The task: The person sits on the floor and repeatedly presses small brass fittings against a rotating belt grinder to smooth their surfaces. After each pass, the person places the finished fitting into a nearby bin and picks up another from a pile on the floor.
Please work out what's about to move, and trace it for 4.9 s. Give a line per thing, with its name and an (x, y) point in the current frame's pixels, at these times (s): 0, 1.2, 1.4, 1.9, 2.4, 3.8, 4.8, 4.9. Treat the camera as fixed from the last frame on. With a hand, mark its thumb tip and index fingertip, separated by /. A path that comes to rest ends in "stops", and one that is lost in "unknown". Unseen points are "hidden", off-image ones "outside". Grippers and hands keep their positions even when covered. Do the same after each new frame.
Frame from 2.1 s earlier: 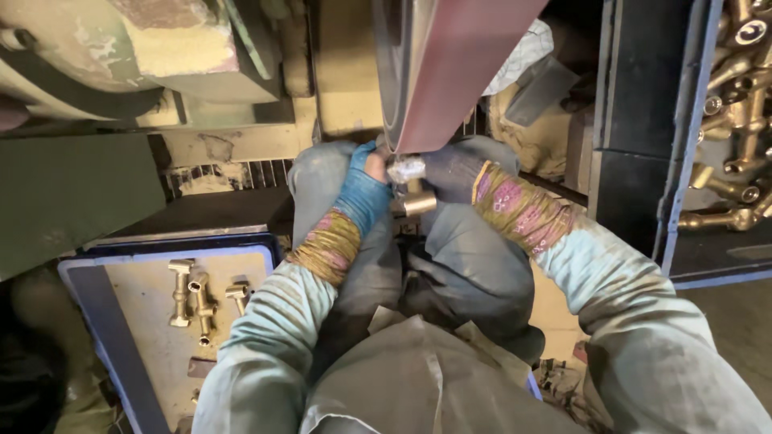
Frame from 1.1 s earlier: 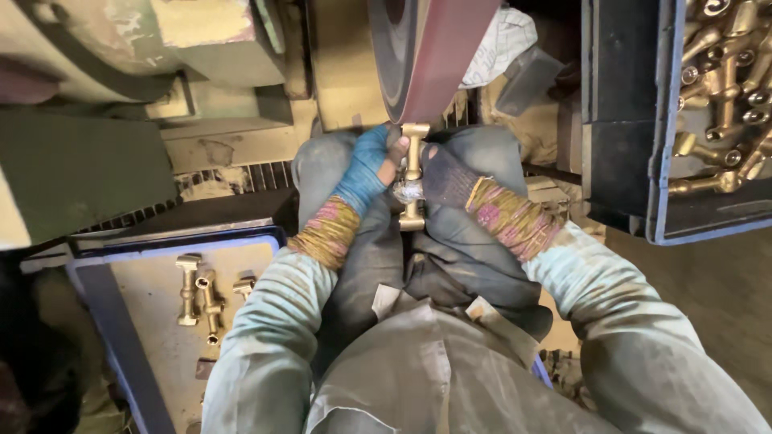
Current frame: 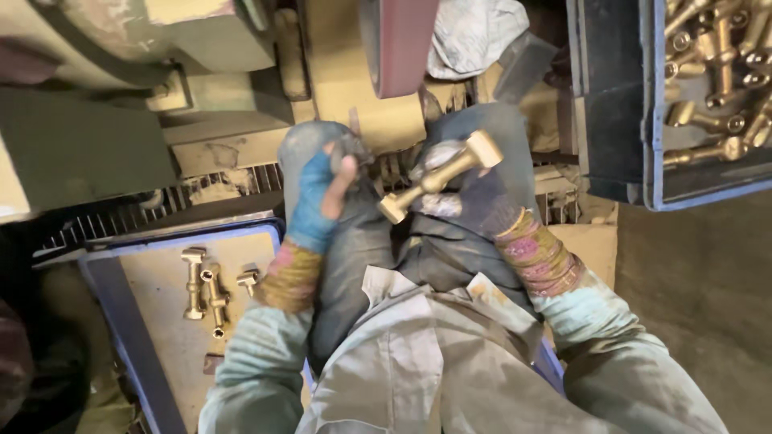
brass pipe fitting with T-shaped ends: (437, 178) (448, 78) (450, 80) (463, 89) (472, 136) (458, 85) (436, 220) (444, 197)
small grey rag: (347, 157) (407, 154) (408, 153) (399, 122) (398, 147) (402, 148) (376, 175) (374, 175)
left hand: (359, 162)/(361, 139) (419, 111)/(415, 120) (420, 109)/(417, 116) (420, 114)/(413, 114) (415, 153)/(411, 150) (419, 109)/(416, 119) (392, 182)/(395, 172) (391, 168)/(402, 177)
right hand: (430, 192)/(444, 149) (435, 76)/(445, 58) (430, 75)/(442, 56) (448, 120)/(463, 104) (492, 137)/(462, 140) (445, 116)/(452, 97) (443, 198)/(444, 162) (454, 211)/(452, 172)

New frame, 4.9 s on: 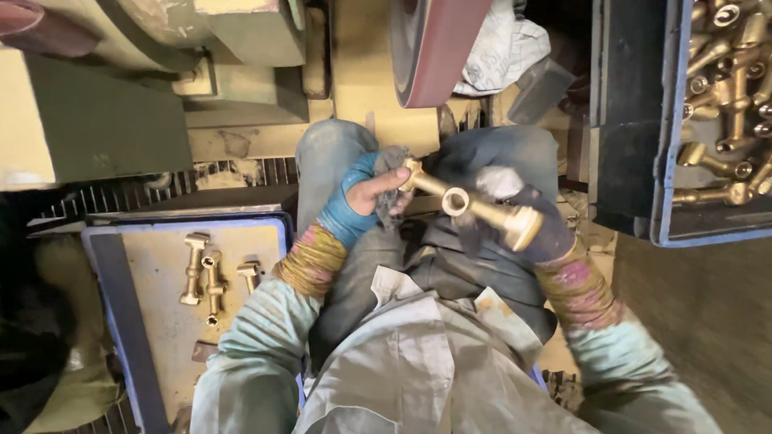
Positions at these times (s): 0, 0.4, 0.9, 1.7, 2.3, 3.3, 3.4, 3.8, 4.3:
brass pipe fitting with T-shaped ends: (458, 203) (478, 118) (465, 83) (471, 101) (486, 152) (470, 82) (471, 88) (478, 111) (473, 112)
small grey rag: (391, 176) (410, 161) (420, 160) (416, 152) (417, 150) (425, 157) (425, 160) (419, 166) (409, 160)
left hand: (408, 171)/(417, 180) (434, 172)/(431, 154) (440, 119)/(432, 132) (441, 113)/(433, 124) (437, 183)/(427, 150) (443, 122)/(437, 125) (444, 122)/(440, 124) (446, 127)/(438, 136) (438, 124)/(431, 134)
right hand: (470, 216)/(471, 178) (492, 129)/(486, 114) (461, 105)/(470, 91) (459, 131)/(464, 119) (461, 168)/(476, 147) (459, 88)/(462, 71) (458, 85)/(460, 68) (475, 130)/(478, 113) (469, 133)/(473, 114)

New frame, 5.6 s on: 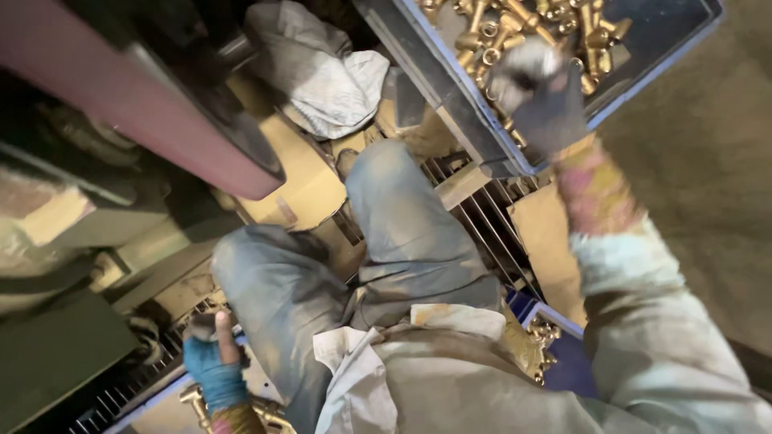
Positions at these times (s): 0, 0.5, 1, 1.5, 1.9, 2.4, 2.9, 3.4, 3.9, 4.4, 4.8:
brass pipe fitting with T-shaped ends: hidden hidden (532, 65) (338, 253) (324, 267) (322, 222) (325, 223) (321, 221) (332, 225) (330, 206) (329, 220)
small grey rag: (203, 325) (210, 316) (214, 310) (304, 255) (286, 253) (291, 205) (292, 210) (294, 207) (301, 200) (309, 200) (300, 199)
left hand: (224, 314)/(213, 319) (226, 306)/(209, 304) (229, 300)/(219, 293) (336, 261)/(313, 237) (309, 262)/(296, 236) (300, 200)/(298, 186) (307, 210)/(301, 193) (304, 204)/(294, 190) (309, 194)/(313, 188) (315, 191)/(323, 185) (309, 193)/(312, 185)
right hand: (496, 80)/(499, 69) (504, 109)/(500, 105) (517, 98)/(508, 76) (350, 282)/(337, 245) (333, 293)/(306, 248) (321, 247)/(301, 216) (326, 245)/(310, 217) (314, 244)/(304, 222) (321, 238)/(316, 223) (324, 226)/(314, 215) (316, 241)/(309, 224)

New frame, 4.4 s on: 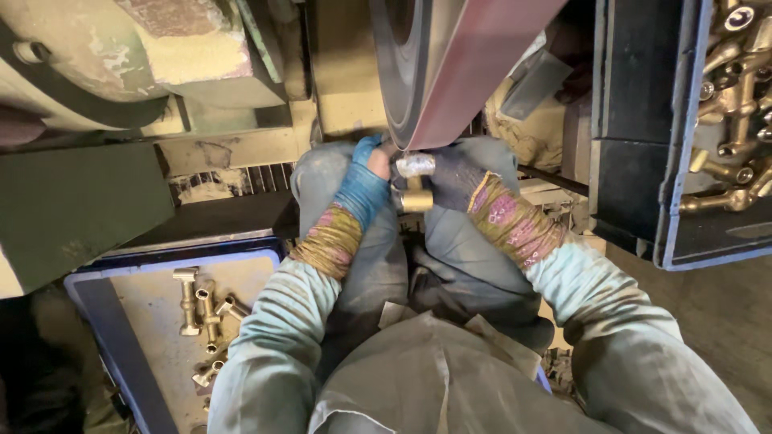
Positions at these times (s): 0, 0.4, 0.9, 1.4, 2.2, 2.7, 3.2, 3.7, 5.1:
brass pipe fitting with T-shaped ends: (415, 169) (413, 187) (408, 189) (406, 176) (425, 234) (414, 197) (412, 160) (422, 187) (420, 188)
small grey rag: (390, 147) (391, 147) (383, 158) (381, 150) (393, 217) (388, 158) (386, 142) (392, 149) (396, 152)
left hand: (402, 142)/(412, 139) (405, 146)/(410, 138) (398, 159)/(394, 142) (388, 143)/(395, 144) (436, 225)/(405, 205) (402, 158)/(399, 137) (400, 141)/(408, 141) (405, 146)/(411, 138) (409, 149)/(415, 142)
right hand: (407, 191)/(401, 173) (397, 206)/(395, 182) (390, 208)/(387, 182) (393, 196)/(387, 174) (408, 256)/(412, 227) (404, 207)/(396, 187) (406, 191)/(392, 169) (408, 209)/(393, 182) (404, 204)/(400, 181)

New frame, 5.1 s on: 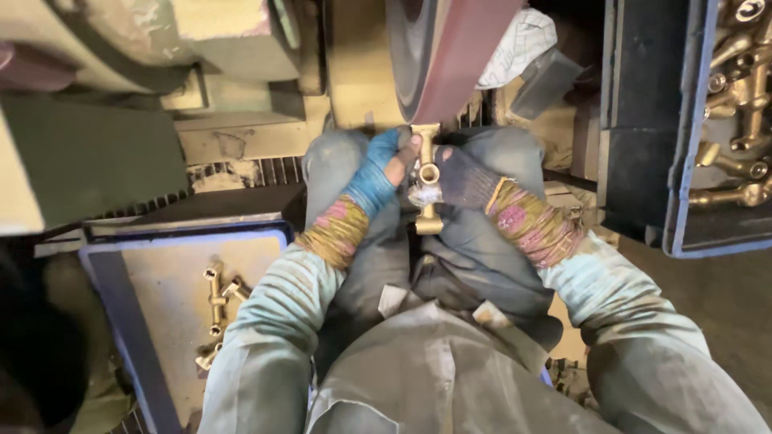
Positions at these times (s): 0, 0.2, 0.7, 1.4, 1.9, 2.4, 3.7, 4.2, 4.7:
brass pipe fitting with T-shaped ends: (428, 175) (435, 197) (429, 252) (420, 176) (416, 174) (423, 148) (416, 152) (438, 183) (430, 204)
small grey rag: (405, 141) (413, 158) (351, 206) (400, 148) (399, 133) (403, 139) (392, 133) (403, 149) (387, 187)
left hand: (419, 138)/(425, 133) (421, 163)/(427, 141) (380, 224)/(381, 198) (415, 157)/(419, 133) (412, 134)/(412, 123) (414, 128)/(423, 124) (398, 133)/(409, 137) (416, 164)/(420, 136) (411, 209)/(397, 170)
right hand: (412, 187)/(409, 165) (444, 180)/(445, 158) (479, 241)/(462, 219) (413, 190)/(411, 169) (413, 183)/(410, 175) (420, 181)/(409, 173) (404, 178)/(398, 161) (434, 174)/(434, 149) (438, 203)/(446, 171)

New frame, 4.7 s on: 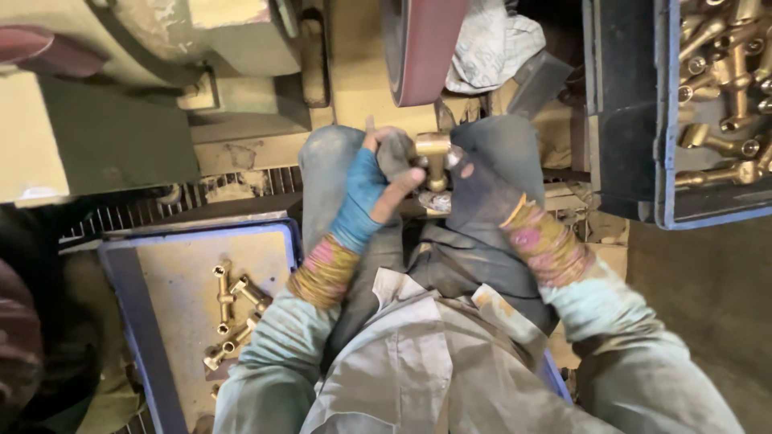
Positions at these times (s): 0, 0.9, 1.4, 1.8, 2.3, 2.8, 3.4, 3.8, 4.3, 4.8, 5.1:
brass pipe fitting with T-shaped ends: (435, 176) (423, 152) (422, 165) (421, 157) (424, 150) (425, 166) (473, 164) (458, 89) (462, 93) (465, 100) (470, 102)
small grey rag: (394, 156) (396, 130) (397, 135) (402, 125) (403, 142) (406, 136) (395, 176) (410, 161) (421, 164) (414, 157) (411, 128)
left hand: (417, 175)/(403, 140) (406, 126)/(415, 126) (408, 138)/(411, 129) (417, 128)/(419, 112) (410, 137)/(413, 138) (418, 142)/(422, 123) (422, 194)/(417, 157) (431, 133)/(425, 139) (434, 123)/(431, 130) (434, 115)/(428, 133) (436, 114)/(429, 134)
right hand: (443, 174)/(449, 144) (405, 150)/(398, 139) (409, 177)/(407, 156) (406, 180)/(409, 159) (415, 142)/(403, 133) (430, 151)/(428, 136) (484, 184)/(484, 140) (444, 104)/(461, 86) (445, 91)/(457, 70) (453, 135)/(468, 109) (453, 138)/(468, 110)

